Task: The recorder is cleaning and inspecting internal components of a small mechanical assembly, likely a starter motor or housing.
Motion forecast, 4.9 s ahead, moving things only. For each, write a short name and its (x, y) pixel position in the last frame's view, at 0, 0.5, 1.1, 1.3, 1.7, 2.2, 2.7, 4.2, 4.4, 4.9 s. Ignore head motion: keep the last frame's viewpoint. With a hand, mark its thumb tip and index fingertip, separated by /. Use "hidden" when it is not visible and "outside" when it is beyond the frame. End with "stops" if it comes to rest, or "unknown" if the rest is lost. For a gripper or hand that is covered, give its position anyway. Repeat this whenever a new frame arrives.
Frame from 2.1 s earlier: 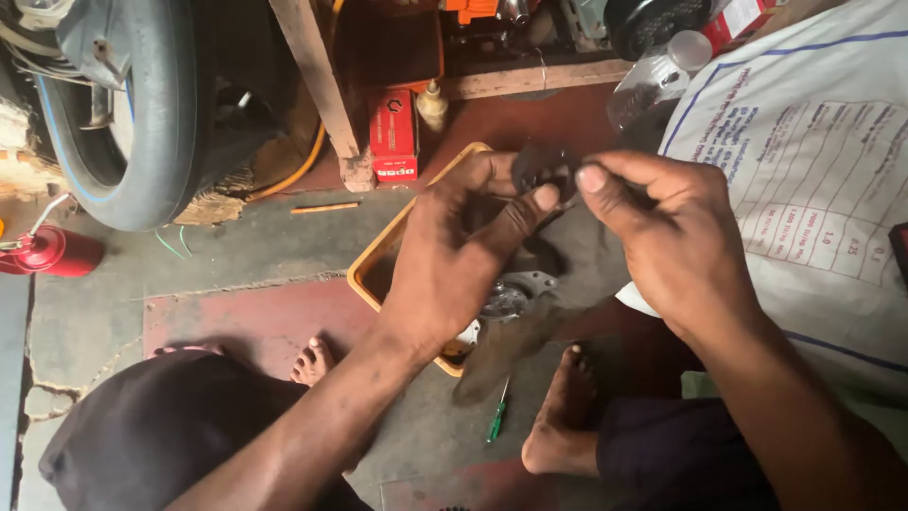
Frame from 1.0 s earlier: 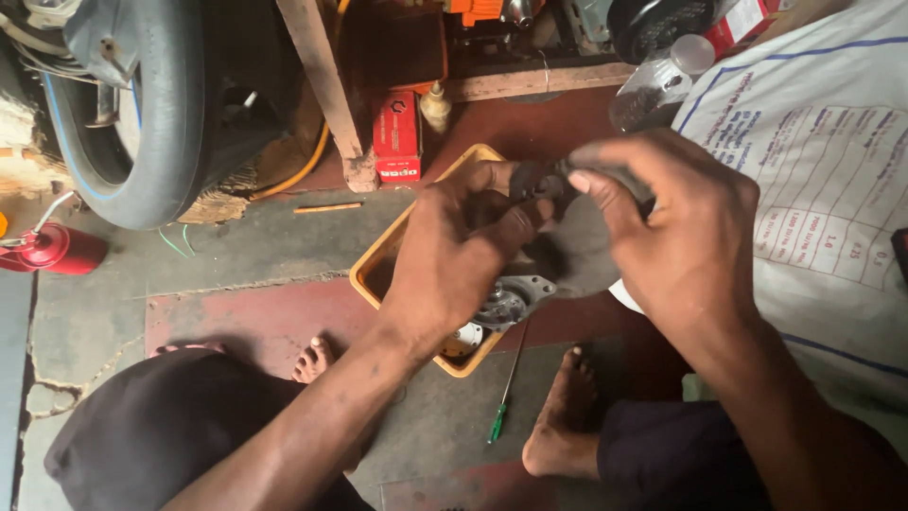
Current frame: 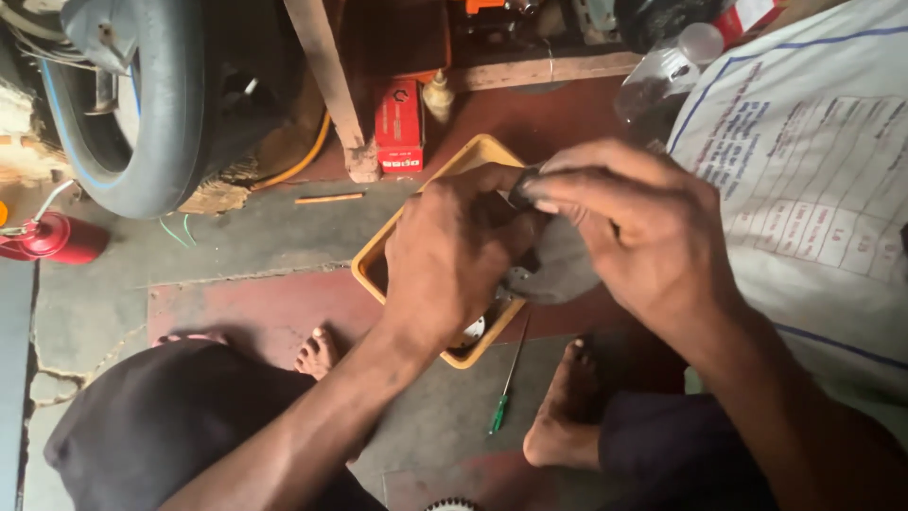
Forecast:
small black plastic brush holder: (525, 190) (534, 193) (526, 191) (555, 171) (551, 146) (556, 153) (551, 143) (532, 169) (554, 167) (547, 170)
grey cleaning rag: (559, 261) (574, 249) (558, 281) (584, 254) (600, 243) (599, 234) (588, 231) (561, 232) (587, 217) (589, 241)
cast metal motor housing: (504, 288) (500, 290) (493, 280) (501, 289) (509, 269) (512, 269) (503, 271) (516, 279) stops
left hand: (526, 230)/(531, 190) (530, 227)/(544, 200) (506, 202)/(528, 164) (533, 178)/(558, 145) (535, 163)/(554, 113) (538, 161)/(565, 144) (540, 171)/(542, 131) (539, 194)/(538, 166) (549, 203)/(539, 149) (551, 212)/(532, 142)
right hand: (552, 197)/(539, 177) (568, 180)/(559, 159) (539, 209)/(552, 177) (574, 180)/(578, 161) (598, 187)/(591, 151) (611, 144)/(626, 125) (597, 150)/(609, 114) (550, 168)/(542, 140) (584, 146)/(572, 135) (583, 178)/(581, 151)

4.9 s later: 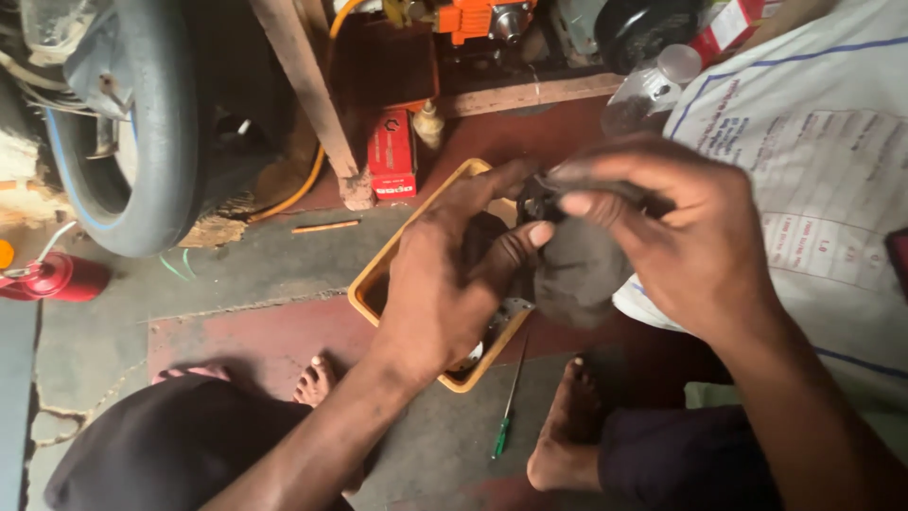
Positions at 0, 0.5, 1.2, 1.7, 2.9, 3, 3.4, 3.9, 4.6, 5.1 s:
small black plastic brush holder: (536, 196) (535, 192) (549, 194) (535, 210) (490, 207) (500, 207) (503, 204) (501, 202) (537, 209) (545, 176)
grey cleaning rag: (579, 263) (586, 253) (582, 260) (583, 274) (548, 292) (552, 291) (550, 291) (531, 283) (562, 275) (573, 266)
cast metal motor housing: (511, 304) (507, 304) (501, 313) (496, 309) (479, 298) (480, 298) (484, 296) (483, 298) (492, 312) (500, 303)
left hand: (541, 236)/(521, 168) (540, 235)/(522, 162) (540, 232)/(537, 178) (517, 218)/(532, 211) (468, 167)/(498, 198) (476, 164)/(502, 212) (496, 172)/(493, 218) (490, 174)/(491, 214) (525, 192)/(527, 241) (541, 223)/(524, 134)
right hand: (570, 203)/(568, 177) (594, 182)/(592, 156) (580, 190)/(571, 164) (575, 203)/(571, 183) (524, 249)/(517, 228) (538, 233)/(540, 212) (544, 236)/(531, 224) (533, 225)/(520, 200) (556, 196)/(553, 170) (573, 186)/(560, 170)

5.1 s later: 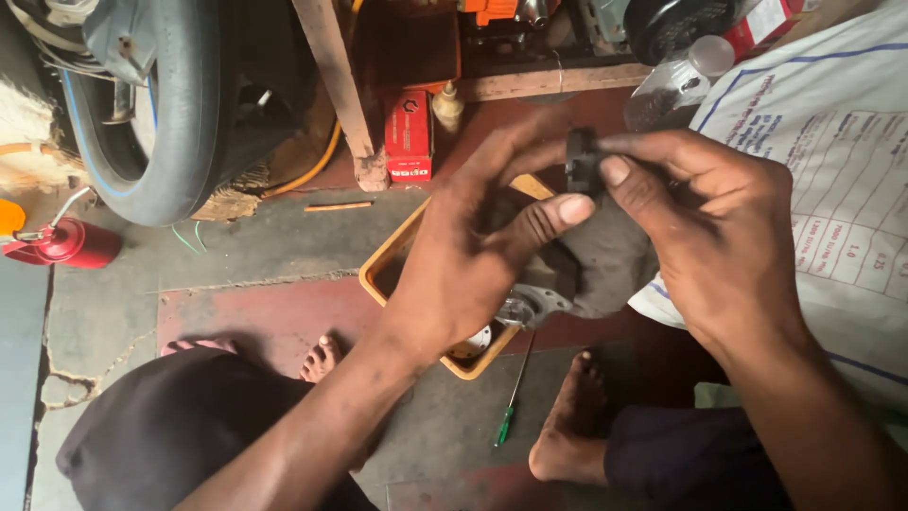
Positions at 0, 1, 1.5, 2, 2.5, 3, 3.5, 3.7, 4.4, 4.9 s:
small black plastic brush holder: (580, 160) (561, 159) (548, 158) (562, 177) (545, 169) (560, 180) (571, 205) (572, 200) stops
grey cleaning rag: (607, 255) (600, 262) (579, 230) (604, 246) (616, 232) (606, 246) (598, 263) (591, 270) (603, 260) (595, 263)
cast metal motor housing: (531, 291) (508, 290) (499, 283) (502, 300) (504, 293) (514, 301) (530, 310) (537, 315) (534, 310) (531, 310)
left hand: (581, 208)/(563, 114) (557, 194)/(560, 139) (543, 169)/(566, 158) (533, 152)/(561, 217) (520, 144)/(564, 192) (552, 173)/(559, 208) (565, 223)/(549, 200) (572, 209)/(551, 203) (569, 213)/(550, 203) (569, 207)/(557, 198)
right hand: (610, 172)/(596, 155) (612, 189)/(628, 174) (625, 164)/(602, 140) (613, 163)/(609, 136) (639, 161)/(643, 133) (617, 179)/(625, 152) (591, 204)/(597, 175) (599, 201)/(592, 181) (600, 196)/(608, 166) (592, 189)/(600, 158)

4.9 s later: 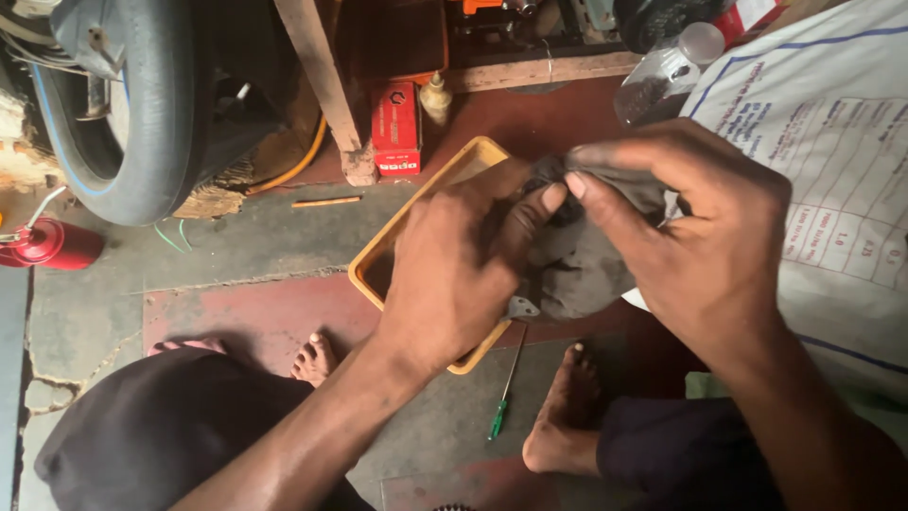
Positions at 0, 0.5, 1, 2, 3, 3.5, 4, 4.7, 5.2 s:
small black plastic brush holder: (556, 190) (541, 184) (546, 184) (560, 173) (548, 184) (543, 180) (535, 189) (542, 185) (530, 183)
cast metal motor housing: (521, 304) (515, 296) (524, 291) (512, 303) (512, 293) (509, 296) (506, 299) (512, 286) (507, 292)
left hand: (557, 198)/(546, 190) (531, 197)/(536, 183) (541, 197)/(539, 195) (560, 196)/(546, 197) (537, 185)/(533, 163) (532, 180)/(530, 160) (526, 183)/(528, 174) (534, 177)/(532, 165) (520, 184)/(515, 167)
right hand: (581, 180)/(588, 148) (562, 179)/(565, 150) (575, 200)/(581, 174) (583, 185)/(580, 164) (593, 182)/(604, 162) (570, 195)/(566, 172) (567, 209)/(560, 187) (583, 191)/(570, 172) (581, 195)/(577, 171)

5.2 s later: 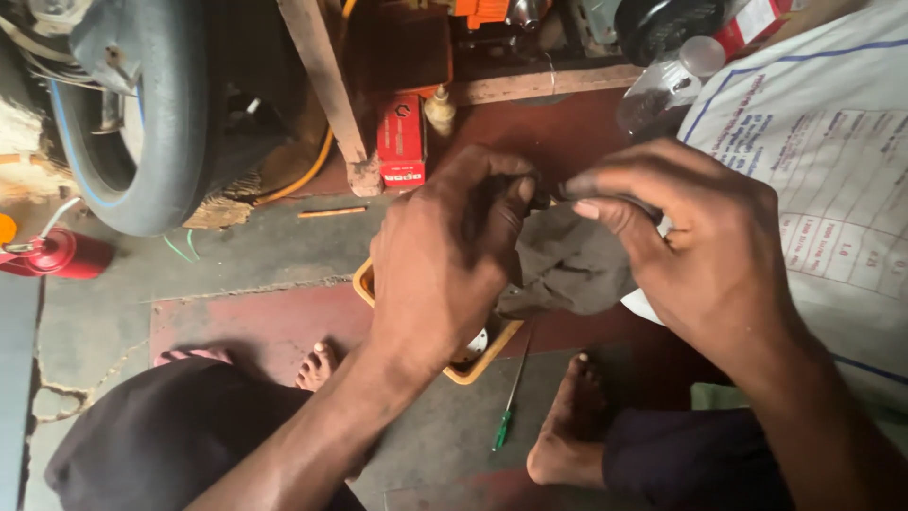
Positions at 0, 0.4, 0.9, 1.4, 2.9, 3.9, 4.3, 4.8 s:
small black plastic brush holder: (533, 193) (545, 198) (536, 204) (535, 217) (534, 213) (527, 197) (539, 181) (525, 145)
grey cleaning rag: (573, 261) (579, 258) (570, 253) (588, 240) (579, 238) (564, 262) (575, 254) (562, 256)
cast metal motor housing: (511, 301) (516, 294) (504, 305) (499, 309) (498, 305) (502, 297) (496, 297) (502, 279)
left hand: (523, 194)/(518, 178) (522, 218)/(532, 183) (523, 204)/(529, 192) (526, 218)/(534, 204) (527, 212)/(531, 201) (517, 201)/(525, 186) (512, 176)/(530, 184) (522, 168)/(525, 165)
right hand: (584, 206)/(580, 182) (581, 195)/(576, 175) (600, 210)/(564, 192) (636, 183)/(584, 172) (611, 178)/(582, 165) (572, 211)/(558, 200) (567, 200)/(567, 172) (546, 215)/(547, 200)

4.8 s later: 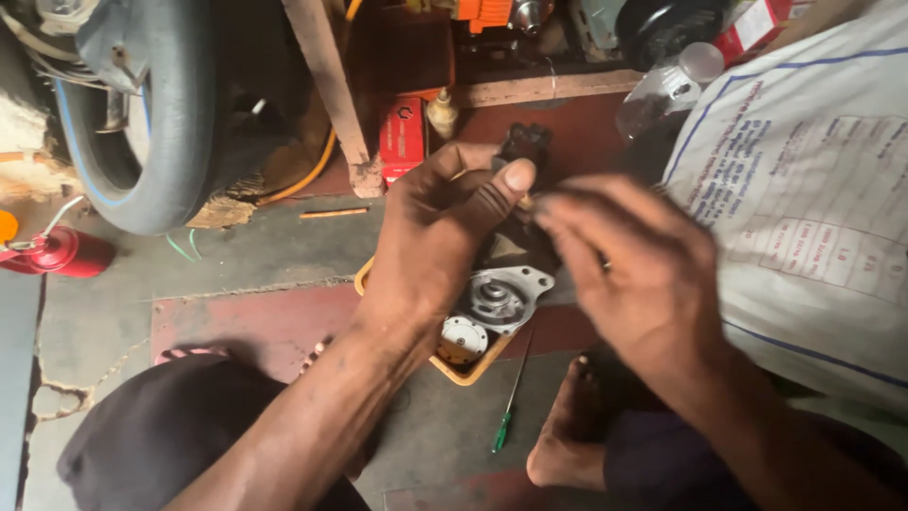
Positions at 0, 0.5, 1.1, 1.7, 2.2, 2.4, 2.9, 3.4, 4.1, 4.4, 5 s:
small black plastic brush holder: (525, 148) (536, 156) (463, 135) hidden hidden hidden hidden hidden hidden hidden hidden
grey cleaning rag: (562, 258) (575, 241) (544, 331) (550, 270) (541, 253) (553, 230) (510, 281) (560, 263) (519, 288) (577, 263) (551, 257)
cast metal motor housing: (502, 281) (498, 291) (523, 227) (478, 206) (477, 199) (454, 168) (475, 199) (480, 172) (483, 182) (481, 196) (480, 185)
left hand: (522, 171)/(525, 167) (534, 191)/(530, 177) (433, 117)/(473, 143) (390, 96)/(448, 116) (395, 111)/(451, 110) (364, 68)/(430, 91) (443, 90)/(472, 121) (433, 115)/(472, 118) (447, 118)/(477, 121) (419, 118)/(477, 107) (415, 113)/(452, 94)
right hand: (546, 218)/(547, 203) (576, 176)/(579, 150) (538, 234)/(548, 179) (600, 222)/(631, 161) (565, 208)/(588, 150) (629, 179)/(655, 144) (510, 231)/(505, 206) (629, 165)/(640, 143) (532, 245)/(518, 214) (654, 162)/(627, 137) (624, 184)/(618, 161)

